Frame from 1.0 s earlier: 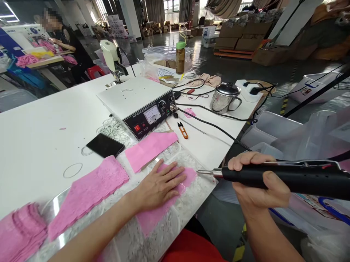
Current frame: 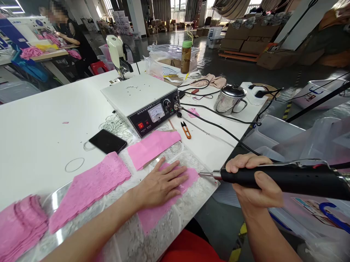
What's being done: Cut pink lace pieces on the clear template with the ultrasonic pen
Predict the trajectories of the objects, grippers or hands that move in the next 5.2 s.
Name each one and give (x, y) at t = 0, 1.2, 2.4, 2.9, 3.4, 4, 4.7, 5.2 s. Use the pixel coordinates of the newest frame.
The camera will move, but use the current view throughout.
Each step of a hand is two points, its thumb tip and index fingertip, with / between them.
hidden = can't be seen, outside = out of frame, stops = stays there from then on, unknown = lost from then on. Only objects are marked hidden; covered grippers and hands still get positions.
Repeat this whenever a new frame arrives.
black ultrasonic pen: (290, 179) (289, 187) hidden (194, 242) (183, 244) (179, 247) (173, 253) outside
left hand: (182, 193)/(189, 176) (141, 227)/(159, 213) (122, 245)/(146, 226) (127, 245)/(148, 228) (131, 245)/(150, 225) (132, 244)/(150, 226) (115, 251)/(139, 229) outside
right hand: (256, 175)/(247, 169) (259, 182)/(251, 172) unknown

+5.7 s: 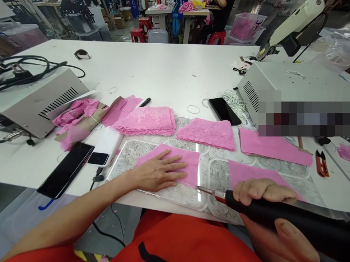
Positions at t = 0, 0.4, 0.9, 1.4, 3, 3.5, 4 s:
black ultrasonic pen: (295, 218) (290, 213) (286, 211) (281, 208) (212, 185) (167, 179) (165, 179)
left hand: (175, 185)/(187, 177) (174, 184)/(185, 176) (174, 185)/(185, 176) (174, 187)/(185, 176) (156, 165)/(163, 160) stops
right hand: (283, 225)/(269, 200) (277, 216)/(265, 195) (271, 214)/(261, 194) (268, 212)/(258, 194) (213, 183)/(207, 173) (153, 176)/(155, 168) (149, 176)/(151, 171)

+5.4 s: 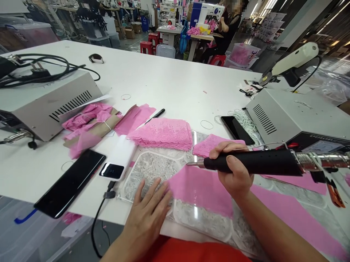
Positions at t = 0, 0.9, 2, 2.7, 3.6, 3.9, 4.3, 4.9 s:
black ultrasonic pen: (262, 162) (252, 169) (229, 182) (259, 176) (287, 174) (290, 175) (299, 173) (328, 184)
left hand: (165, 203)/(174, 193) (160, 210)/(170, 200) (161, 214)/(169, 203) (161, 212)/(170, 202) (171, 204)/(179, 191) (176, 206)/(179, 191) stops
right hand: (226, 156)/(226, 153) (218, 163)/(219, 161) (201, 177)/(199, 171) (223, 168)/(220, 163) (246, 162)/(245, 159) (247, 163)/(247, 159) (253, 161)/(254, 158) (275, 169)/(274, 165)

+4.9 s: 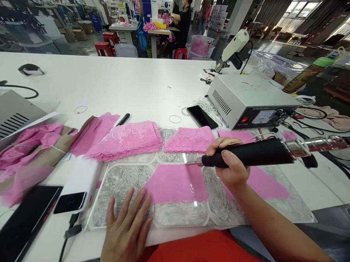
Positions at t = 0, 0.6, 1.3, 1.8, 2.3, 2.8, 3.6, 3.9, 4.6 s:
black ultrasonic pen: (256, 154) (284, 153) (294, 160) (291, 161) (311, 175) (309, 177) (328, 157) (320, 156) (328, 159)
left hand: (153, 217)/(153, 197) (152, 217)/(153, 197) (151, 217)/(152, 196) (152, 216)/(153, 197) (153, 213)/(156, 195) (150, 216)/(154, 196) (235, 205)/(237, 191) (234, 205)/(237, 193) (229, 206)/(235, 197)
right hand: (222, 151)/(221, 149) (246, 149)/(245, 146) (256, 158)/(252, 154) (251, 159)/(249, 157) (273, 175)/(264, 168) (268, 177)/(261, 172) (284, 151)/(280, 147) (279, 150)/(276, 148) (294, 159)/(285, 154)

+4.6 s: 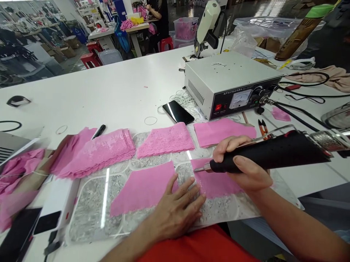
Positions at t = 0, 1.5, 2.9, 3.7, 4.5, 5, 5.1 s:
black ultrasonic pen: (268, 155) outside outside outside outside outside outside
left hand: (197, 209)/(205, 198) (194, 193)/(203, 179) (194, 193)/(201, 177) (194, 193)/(201, 177) (194, 192)/(204, 176) stops
right hand: (236, 158)/(230, 152) (290, 142)/(286, 138) (285, 143)/(284, 139) (300, 139)/(300, 136) (327, 147)/(326, 145) outside outside

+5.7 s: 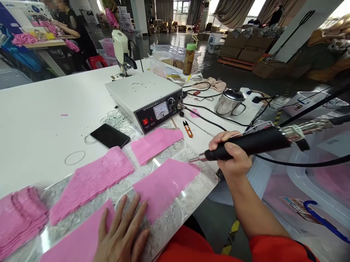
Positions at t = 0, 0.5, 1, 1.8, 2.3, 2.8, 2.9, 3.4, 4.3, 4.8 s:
black ultrasonic pen: (253, 143) (261, 148) (265, 148) (281, 147) (248, 164) (219, 176) (219, 176) hidden hidden hidden
pink lace piece: (165, 185) (165, 185) (165, 185) (165, 185) (171, 189) (111, 235) (98, 253) outside outside outside
pink lace piece: (81, 240) (81, 240) (81, 240) (81, 240) (81, 240) (81, 240) (81, 240) (81, 240) outside outside
left hand: (141, 227)/(146, 202) (141, 227)/(146, 202) (142, 227)/(147, 202) (135, 235)/(148, 213) (194, 172)/(196, 172) outside/(76, 241) outside outside outside unknown
right hand: (225, 145)/(224, 142) (231, 149)/(230, 144) (233, 149)/(232, 145) (244, 141)/(244, 136) (241, 151)/(245, 149) (193, 216)/(190, 209) (175, 230)/(173, 222) (119, 225)/(120, 212) (100, 252)/(111, 252) outside

